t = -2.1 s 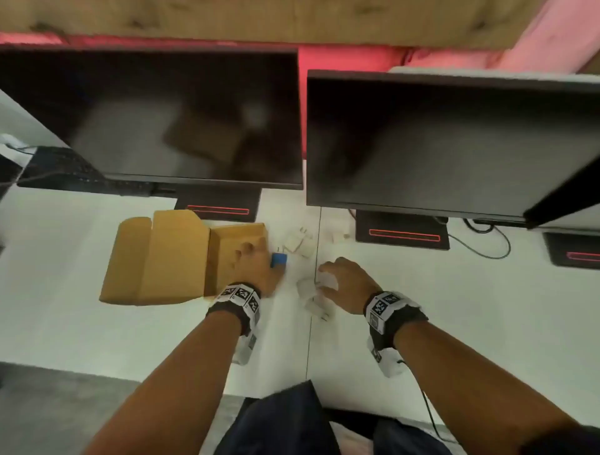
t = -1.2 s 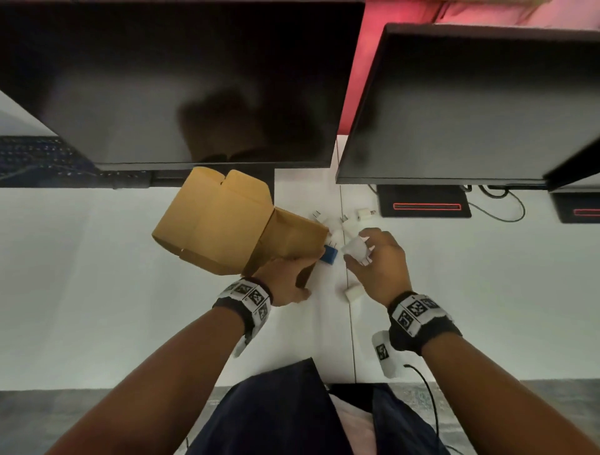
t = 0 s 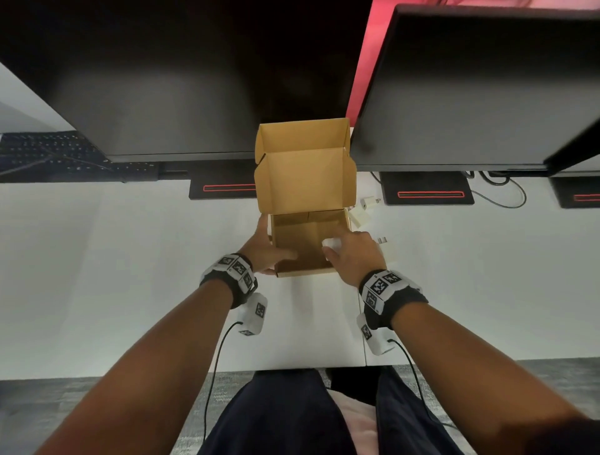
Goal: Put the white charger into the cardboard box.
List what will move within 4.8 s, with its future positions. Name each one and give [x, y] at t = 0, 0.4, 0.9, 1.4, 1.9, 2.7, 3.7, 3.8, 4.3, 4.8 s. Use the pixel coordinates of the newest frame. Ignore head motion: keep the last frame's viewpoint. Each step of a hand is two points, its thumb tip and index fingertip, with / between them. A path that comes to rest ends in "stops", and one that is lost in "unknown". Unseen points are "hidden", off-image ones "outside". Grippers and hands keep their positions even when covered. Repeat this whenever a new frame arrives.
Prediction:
white charger: [332, 245] [312, 235] [284, 225] stops
white charger: [382, 245] [382, 245] [382, 245] [385, 238] [400, 246] [300, 227] stops
white charger: [358, 216] [358, 216] [358, 216] [358, 216] [358, 216] [358, 216] [358, 216] [358, 216] [345, 217] [333, 217]
left hand: [296, 254]/[272, 210] [285, 227]/[282, 222] [284, 235]/[281, 234] [281, 235]/[278, 236] [280, 235]/[278, 235] [279, 237]/[280, 239] [289, 227]/[277, 225] [289, 226]/[275, 225] [296, 226]/[275, 229] [295, 228]/[266, 227]
right hand: [326, 246]/[333, 244] [303, 237]/[319, 243] [297, 248]/[287, 242] [379, 240]/[382, 233] [390, 249]/[403, 241] [305, 241]/[303, 235] [316, 254]/[300, 223] [315, 253]/[299, 222] [336, 212]/[333, 211] [355, 227]/[356, 218]

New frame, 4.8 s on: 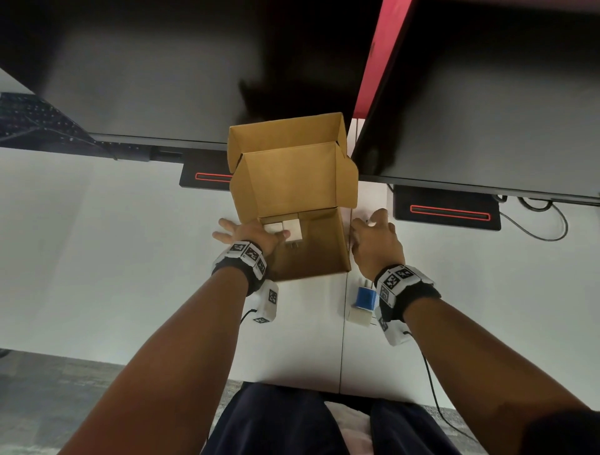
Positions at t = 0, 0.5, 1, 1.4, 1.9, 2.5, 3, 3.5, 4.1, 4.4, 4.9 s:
white charger: [331, 229] [313, 231] [308, 227] [310, 231] stops
small white charger: [374, 215] [374, 215] [374, 215] [374, 215] [369, 230] [296, 254] [275, 258] stops
left hand: [288, 231]/[259, 224] [287, 232]/[255, 222] [290, 232]/[255, 215] [292, 226]/[262, 217] [281, 237]/[249, 218] [272, 252]/[257, 217] stops
right hand: [353, 241]/[356, 231] [315, 241]/[320, 237] [312, 247]/[311, 244] [326, 236]/[329, 240] [372, 241]/[363, 228] [298, 257]/[305, 261] [278, 261]/[283, 263] [285, 264]/[282, 260] [276, 266]/[280, 260] [272, 267]/[274, 257] [277, 271]/[278, 258]

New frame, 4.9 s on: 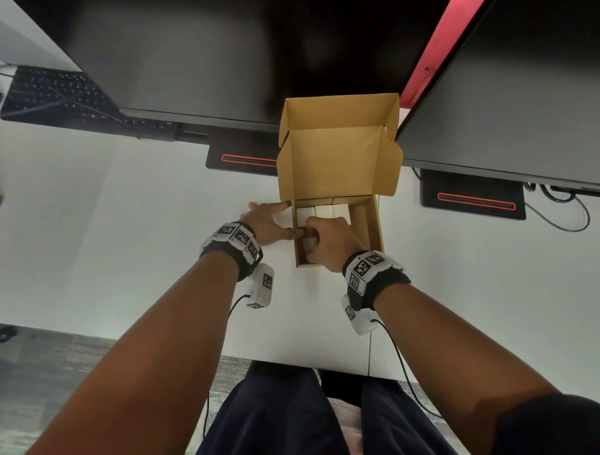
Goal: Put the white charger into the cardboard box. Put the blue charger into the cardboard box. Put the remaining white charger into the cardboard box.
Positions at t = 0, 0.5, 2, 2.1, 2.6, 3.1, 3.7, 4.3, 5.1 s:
brown cardboard box: [337, 196] [337, 196] [334, 199] [335, 199] [335, 199] [334, 200] [336, 201] [302, 205] [282, 206]
small white charger: [308, 244] [305, 241] [314, 255] stops
blue charger: [399, 281] [399, 281] [399, 281] [399, 281] [405, 241] [380, 231] [356, 221] [323, 218] [323, 218]
slim white charger: [390, 300] [390, 300] [390, 300] [390, 300] [390, 300] hidden hidden [384, 290] [286, 250]
left hand: [306, 232]/[286, 202] [305, 233]/[287, 201] [311, 235]/[286, 205] [311, 241]/[285, 207] [304, 249]/[284, 209] [301, 247]/[285, 208] [299, 248]/[286, 207] [278, 253]/[262, 222] [268, 255]/[251, 225]
right hand: [308, 254]/[308, 241] [310, 243]/[313, 235] [395, 241]/[394, 237] [390, 264]/[397, 252] [391, 240]/[409, 237] [362, 228]/[360, 226] [358, 222]/[356, 226] [382, 301]/[381, 286] [285, 252]/[291, 254]

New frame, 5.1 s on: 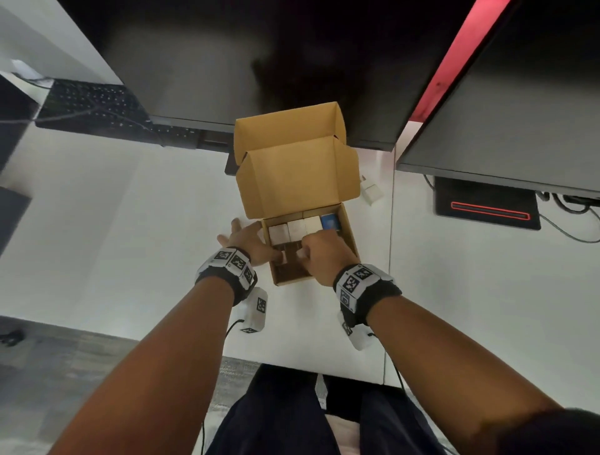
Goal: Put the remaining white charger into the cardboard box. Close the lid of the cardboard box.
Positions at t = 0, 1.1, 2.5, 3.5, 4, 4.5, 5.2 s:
brown cardboard box: [300, 209] [309, 208] [311, 209] [313, 211] [322, 243] [322, 258] [345, 257]
pair of white chargers: [370, 192] [370, 192] [321, 260] [322, 255] [322, 255] hidden hidden
left hand: [284, 258]/[267, 229] [298, 257]/[271, 218] [295, 254]/[273, 219] [251, 225]/[260, 210] [252, 200]/[268, 216] [282, 244]/[282, 224] [306, 272]/[305, 229]
right hand: [301, 256]/[307, 257] [371, 217]/[373, 200] [324, 256]/[319, 251] [363, 195]/[369, 194] [402, 182]/[364, 203] [357, 249]/[368, 243] [378, 284]/[377, 286]

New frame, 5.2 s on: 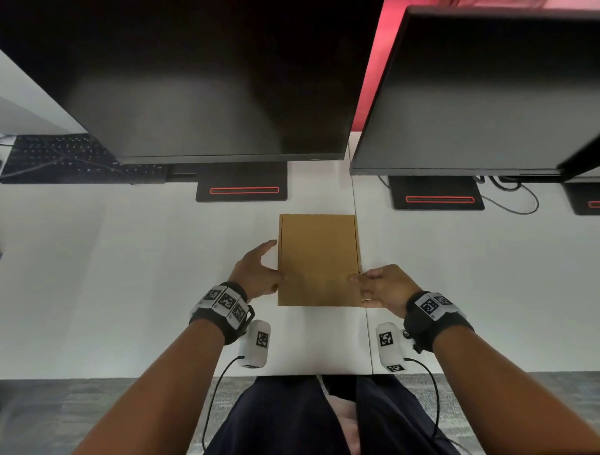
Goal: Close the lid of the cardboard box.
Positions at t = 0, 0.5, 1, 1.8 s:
brown cardboard box: [319, 260] [320, 258] [324, 238] [334, 214]
left hand: [284, 280]/[278, 241] [288, 277]/[277, 250] [291, 263]/[303, 227] [309, 243]/[315, 211]
right hand: [352, 279]/[351, 282] [353, 283]/[352, 281] [353, 269]/[355, 233] [372, 246]/[362, 220]

